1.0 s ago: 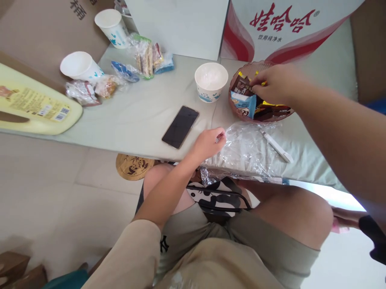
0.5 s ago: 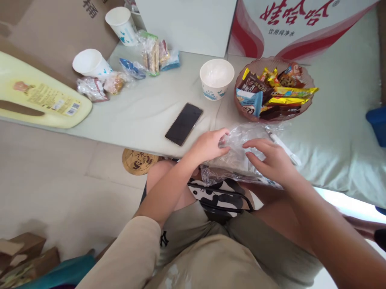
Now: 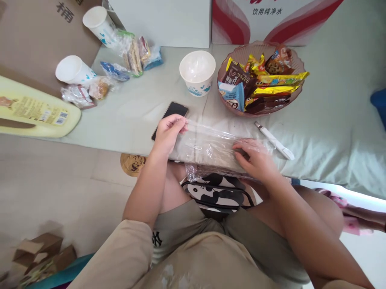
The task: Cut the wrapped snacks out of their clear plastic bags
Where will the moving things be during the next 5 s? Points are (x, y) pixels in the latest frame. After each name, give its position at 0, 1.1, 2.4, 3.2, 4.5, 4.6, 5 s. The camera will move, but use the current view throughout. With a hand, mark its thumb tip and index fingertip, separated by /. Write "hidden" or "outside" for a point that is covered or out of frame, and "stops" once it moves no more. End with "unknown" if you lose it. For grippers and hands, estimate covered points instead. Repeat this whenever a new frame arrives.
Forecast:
clear plastic wrap: (211, 149) (221, 153) (227, 150) (235, 155) (237, 147) (236, 136) (223, 132)
left hand: (186, 118)/(185, 125) (190, 121)/(188, 125) (193, 137)/(193, 126) (192, 115)/(191, 126) (197, 121)/(194, 131) (198, 118)/(194, 128) (193, 117)/(191, 126)
right hand: (235, 153)/(230, 151) (273, 133)/(267, 130) (268, 155)/(264, 148) (279, 155)/(277, 161) (299, 135)/(291, 155) (293, 138)/(283, 142) (265, 150)/(272, 137)

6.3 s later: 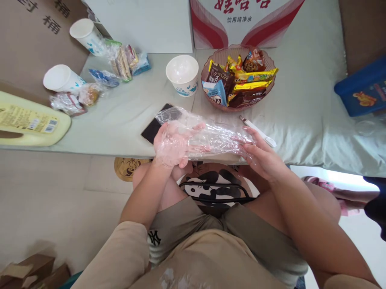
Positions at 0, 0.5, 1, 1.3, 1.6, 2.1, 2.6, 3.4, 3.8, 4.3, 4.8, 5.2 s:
clear plastic wrap: (208, 136) (212, 135) (210, 138) (224, 134) (225, 135) (212, 134) (217, 144) (221, 164) (221, 145) (215, 148) (220, 146) (225, 142)
left hand: (163, 121)/(179, 133) (174, 118)/(195, 127) (173, 117)/(181, 129) (185, 124)/(184, 126) (188, 123)/(186, 122) (179, 116)/(178, 122) (195, 139)/(196, 143) (171, 107)/(187, 113) (193, 139)/(223, 136) (217, 156)/(217, 144) (217, 168)/(218, 149) (213, 152)/(207, 144)
right hand: (240, 145)/(241, 128) (253, 137)/(258, 122) (244, 145)/(248, 126) (261, 133)/(278, 113) (263, 130)/(272, 116) (249, 152)/(257, 119) (261, 141)/(263, 126) (233, 191)/(246, 184) (225, 152)/(232, 158) (236, 148)/(240, 131) (236, 144)/(241, 147) (252, 130)/(259, 139)

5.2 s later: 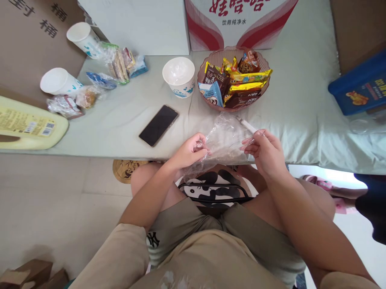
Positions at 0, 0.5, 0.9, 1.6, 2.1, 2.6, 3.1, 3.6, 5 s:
clear plastic wrap: (222, 143) (230, 141) (228, 140) (223, 134) (226, 139) (223, 139) (220, 139) (215, 158) (222, 131)
left hand: (210, 153)/(204, 145) (209, 163)/(214, 135) (206, 152)/(208, 133) (210, 149)/(198, 120) (204, 140)/(201, 130) (209, 146)/(211, 138) (206, 147)/(209, 148) (207, 137)/(200, 146) (208, 139)/(203, 131)
right hand: (249, 131)/(255, 139) (257, 128)/(259, 138) (259, 130)/(273, 127) (229, 151)/(238, 129) (228, 158)/(219, 158) (230, 152)/(224, 151) (230, 148)/(227, 147) (224, 150)/(227, 146) (230, 142)/(235, 144)

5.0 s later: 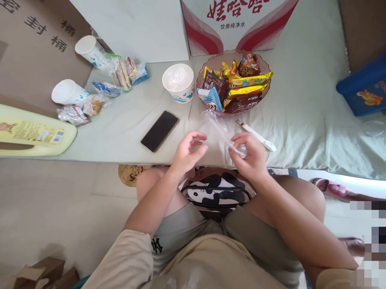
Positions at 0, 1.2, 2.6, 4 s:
clear plastic wrap: (222, 136) (215, 141) hidden hidden
white paper cup with blue print: (179, 83) (179, 83) (179, 83) (186, 80)
left hand: (208, 145)/(203, 137) (220, 143)/(206, 140) unknown
right hand: (230, 148)/(235, 150) (225, 144)/(225, 145) (214, 152)/(212, 156) (252, 121)/(252, 108)

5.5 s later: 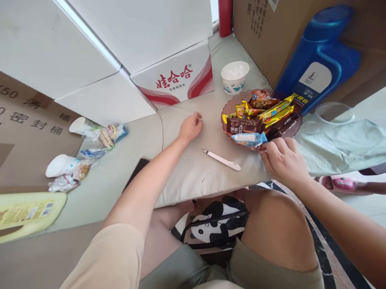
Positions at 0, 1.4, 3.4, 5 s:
pink glass bowl of snacks: (261, 119) (221, 53) stops
white paper cup with blue print: (81, 128) (81, 128) (78, 135) (1, 147)
left hand: (199, 121)/(203, 118) (194, 148)/(190, 139) (95, 125)/(95, 124) (31, 137)/(25, 133)
right hand: (259, 151)/(261, 153) (226, 99)/(232, 91) (157, 167)/(152, 162) (159, 165)/(158, 161)

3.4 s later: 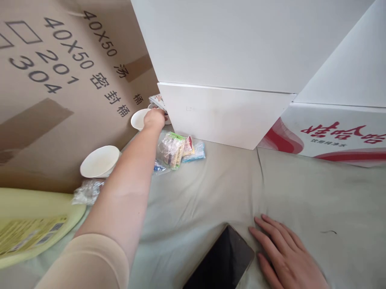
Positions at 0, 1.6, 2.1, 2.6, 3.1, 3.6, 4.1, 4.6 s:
white paper cup with blue print: (141, 120) (70, 128) (190, 189) (306, 209) (324, 228) (326, 233) stops
white rectangular tray: hidden (156, 148) (246, 131) outside outside outside stops
red snack in clear plastic: hidden hidden hidden hidden (279, 195) (259, 174) (316, 240) outside
left hand: (166, 118)/(164, 116) (130, 126)/(127, 117) (206, 143)/(213, 149) outside/(378, 236) (331, 261)/(353, 225) (260, 182)/(254, 164) unknown
right hand: (258, 253)/(247, 231) (258, 245)/(246, 225) (257, 244)/(247, 226) outside outside outside outside outside

